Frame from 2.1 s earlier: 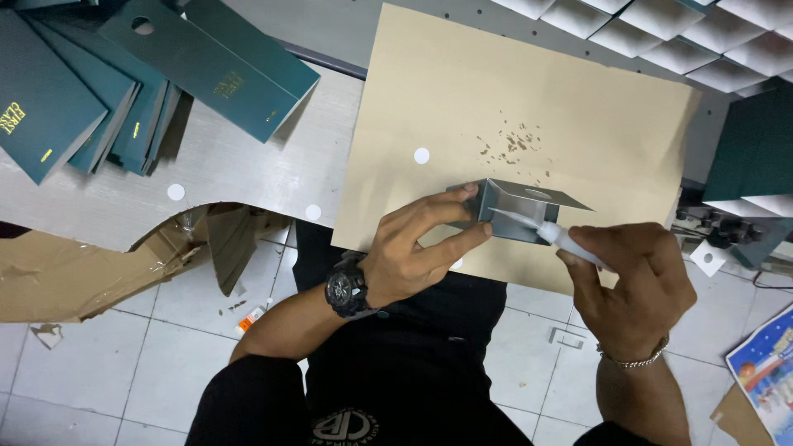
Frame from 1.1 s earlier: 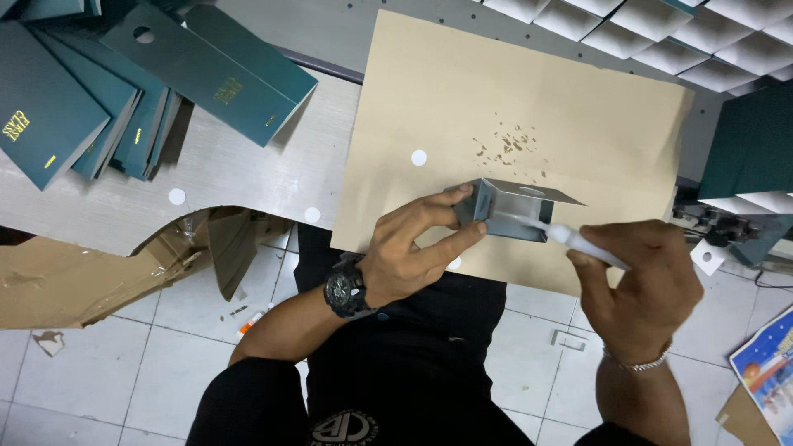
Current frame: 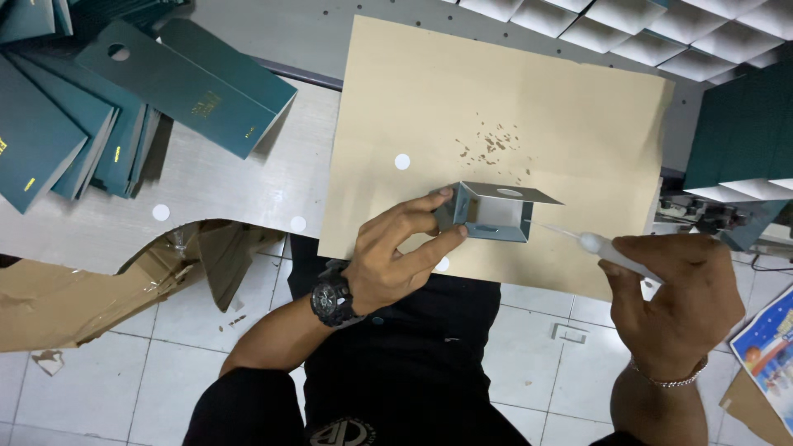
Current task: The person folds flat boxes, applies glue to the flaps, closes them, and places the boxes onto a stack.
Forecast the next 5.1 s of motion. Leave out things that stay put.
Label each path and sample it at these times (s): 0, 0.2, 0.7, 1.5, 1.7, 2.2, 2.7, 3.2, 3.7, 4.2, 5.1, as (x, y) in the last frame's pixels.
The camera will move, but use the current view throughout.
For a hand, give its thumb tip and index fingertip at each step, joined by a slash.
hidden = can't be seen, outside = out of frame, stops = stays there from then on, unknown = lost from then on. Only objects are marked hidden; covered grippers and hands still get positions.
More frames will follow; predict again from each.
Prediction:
small white glue bottle: (610, 253) (608, 252) (602, 249) (606, 242) (604, 244) (602, 245) (581, 213) stops
left hand: (446, 223)/(462, 229) (447, 222)/(463, 228) (456, 227)/(462, 233) (452, 222)/(468, 228) (450, 223)/(467, 228) (449, 224)/(466, 228) (463, 227)/(476, 227) (459, 228)/(471, 227) (454, 227)/(469, 227) (467, 236)/(459, 220) (472, 225)/(480, 222)
right hand: (603, 246)/(621, 241) (599, 242)/(622, 241) (603, 236)/(615, 242) (609, 226)/(620, 235) (610, 226)/(617, 239) (606, 230)/(617, 238) (570, 212)/(583, 201) (587, 195)/(531, 167) (513, 238)/(502, 210) (504, 238)/(494, 218) (510, 234)/(497, 216)

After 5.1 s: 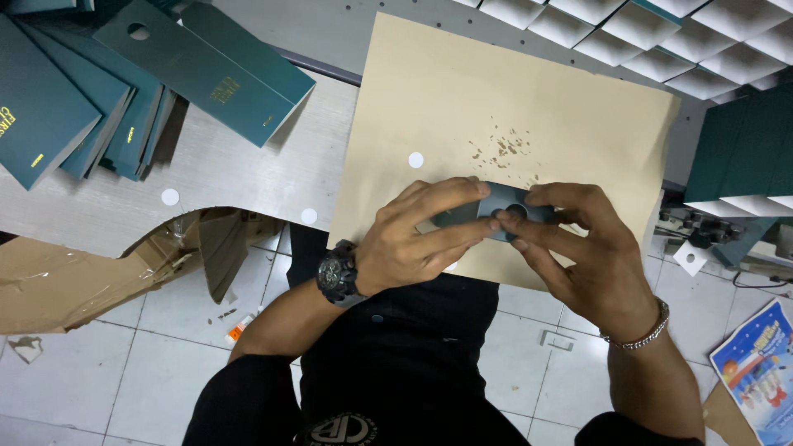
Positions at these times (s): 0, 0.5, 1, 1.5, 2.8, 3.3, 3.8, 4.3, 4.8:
dark green carton box: (499, 212) (500, 212) (498, 213) (498, 214) (494, 215) (457, 189) (453, 182) (533, 234) (539, 242)
left hand: (482, 227)/(491, 223) (479, 224)/(490, 225) (478, 233)/(491, 234) (474, 237)/(491, 237) (493, 241)/(504, 236) (446, 208)/(446, 189) (403, 244)/(404, 168) (473, 297)/(470, 293) (482, 281)/(458, 273)
right hand: (517, 237)/(508, 218) (514, 240)/(521, 231) (507, 247)/(511, 231) (508, 250)/(512, 231) (512, 245)/(521, 230) (483, 238)/(555, 146) (465, 218)/(500, 189) (529, 253)/(615, 199) (545, 254)/(614, 227)

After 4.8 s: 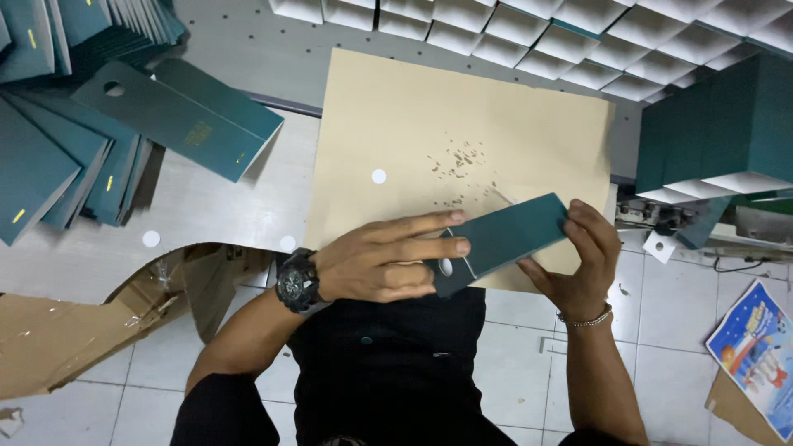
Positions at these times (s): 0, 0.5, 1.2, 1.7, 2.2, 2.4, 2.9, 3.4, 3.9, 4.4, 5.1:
dark green carton box: (502, 242) (496, 251) outside outside hidden hidden hidden hidden hidden hidden hidden
dark green carton box: (183, 118) (183, 118) (183, 118) (183, 118) (183, 118) (183, 118) (204, 114) (350, 173) (436, 190) (467, 188) (476, 217)
left hand: (452, 282)/(427, 276) (426, 265)/(437, 256) (451, 230)/(461, 194) (441, 224)/(449, 191) (245, 163)/(212, 138) (204, 176)/(159, 151) (205, 177)/(157, 142) (395, 248)/(287, 102) (446, 243)/(422, 175) (455, 230)/(415, 153) (443, 244)/(459, 226)
right hand: (514, 254)/(569, 221) (507, 286)/(563, 262) outside outside (573, 193)/(595, 161) (336, 185)/(344, 133) (245, 146)/(258, 82) (392, 244)/(369, 168) (434, 253)/(466, 191) (446, 246)/(488, 201) (479, 255)/(498, 243)

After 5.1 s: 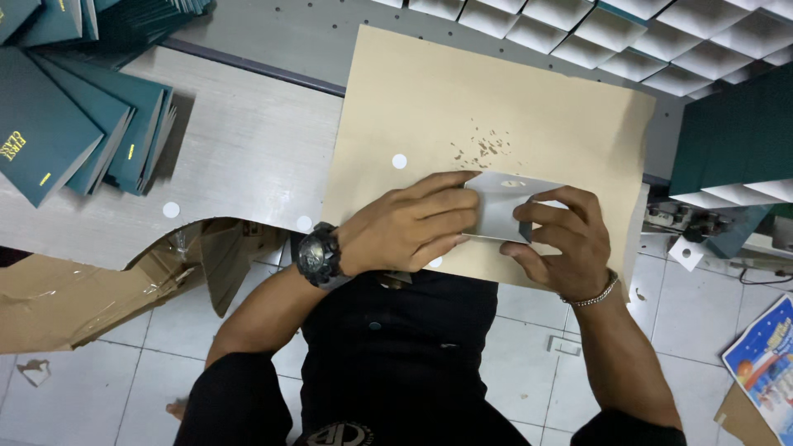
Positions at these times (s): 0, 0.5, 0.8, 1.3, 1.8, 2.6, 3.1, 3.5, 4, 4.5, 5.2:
small white glue bottle: (561, 212) (561, 212) (561, 212) (561, 212) (561, 212) (619, 256) (563, 238) (552, 244) (553, 234) (567, 249) (573, 264)
left hand: (466, 234)/(485, 217) (471, 241)/(481, 233) (468, 236)/(478, 230) (450, 226)/(467, 227) (454, 219)/(468, 227) (449, 220)/(471, 231) (445, 217)/(472, 232) (450, 218)/(470, 231) stops
right hand: (502, 248)/(523, 237) (509, 250)/(508, 233) (504, 253)/(525, 211) (545, 224)/(533, 208) (596, 214)/(579, 185) (612, 260)/(621, 247) (558, 241)/(568, 228) (546, 245)/(560, 233) (548, 237)/(559, 224) (567, 254)/(579, 241) (575, 256)/(584, 257)

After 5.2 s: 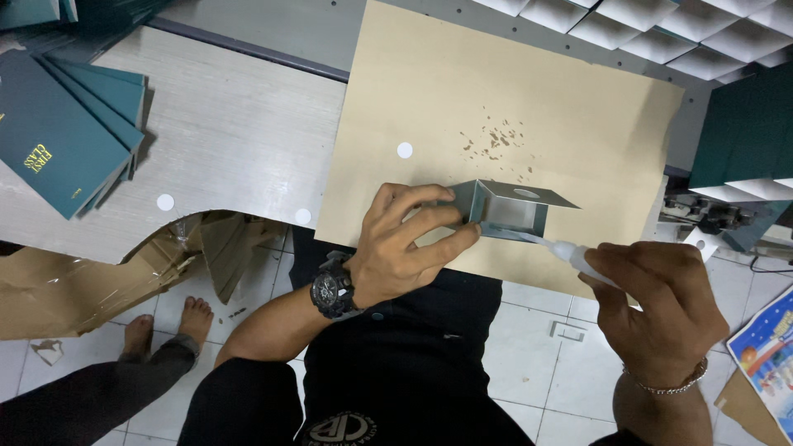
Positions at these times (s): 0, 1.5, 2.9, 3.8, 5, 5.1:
small white glue bottle: (587, 264) (614, 255) hidden hidden hidden hidden
left hand: (462, 219)/(479, 230) (466, 222)/(476, 231) (464, 226)/(482, 230) (474, 233)/(471, 221) (474, 224)/(488, 224) (473, 223)/(488, 223)
right hand: (590, 255)/(600, 257) (620, 247)/(630, 246) (526, 240)/(513, 208) (515, 233)/(501, 217) (515, 236)/(520, 231) (518, 240)/(520, 230)

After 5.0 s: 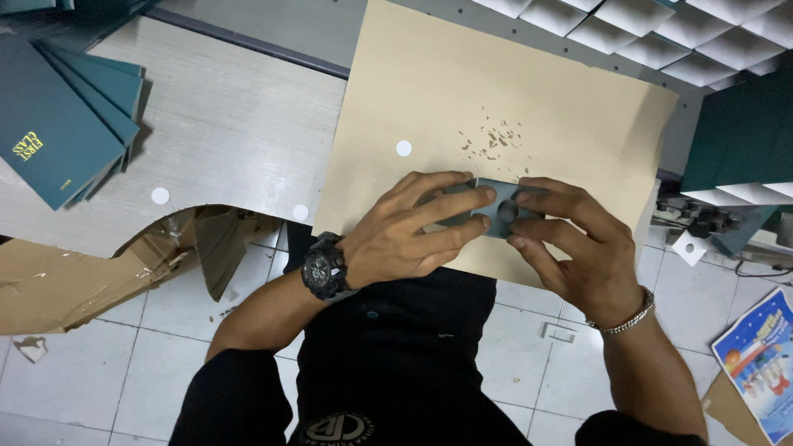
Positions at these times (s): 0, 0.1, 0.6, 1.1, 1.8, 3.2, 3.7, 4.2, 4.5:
dark green carton box: (496, 208) (497, 208) (498, 210) (496, 213) (494, 210) (430, 180) (466, 198) (502, 221) (481, 234)
left hand: (470, 222)/(485, 222) (469, 222)/(484, 221) (467, 222)/(498, 230) (476, 228)/(494, 230) (467, 231)/(491, 232) (390, 186)/(389, 157) (427, 264)/(412, 164) (467, 319)/(494, 259) (475, 323)/(464, 228)
right hand: (511, 235)/(516, 230) (514, 239)/(516, 229) (518, 246)/(522, 231) (513, 243)/(520, 230) (498, 262)/(504, 234) (446, 224)/(470, 164) (486, 198)/(504, 214) (517, 223)/(532, 237) (496, 237)/(521, 237)

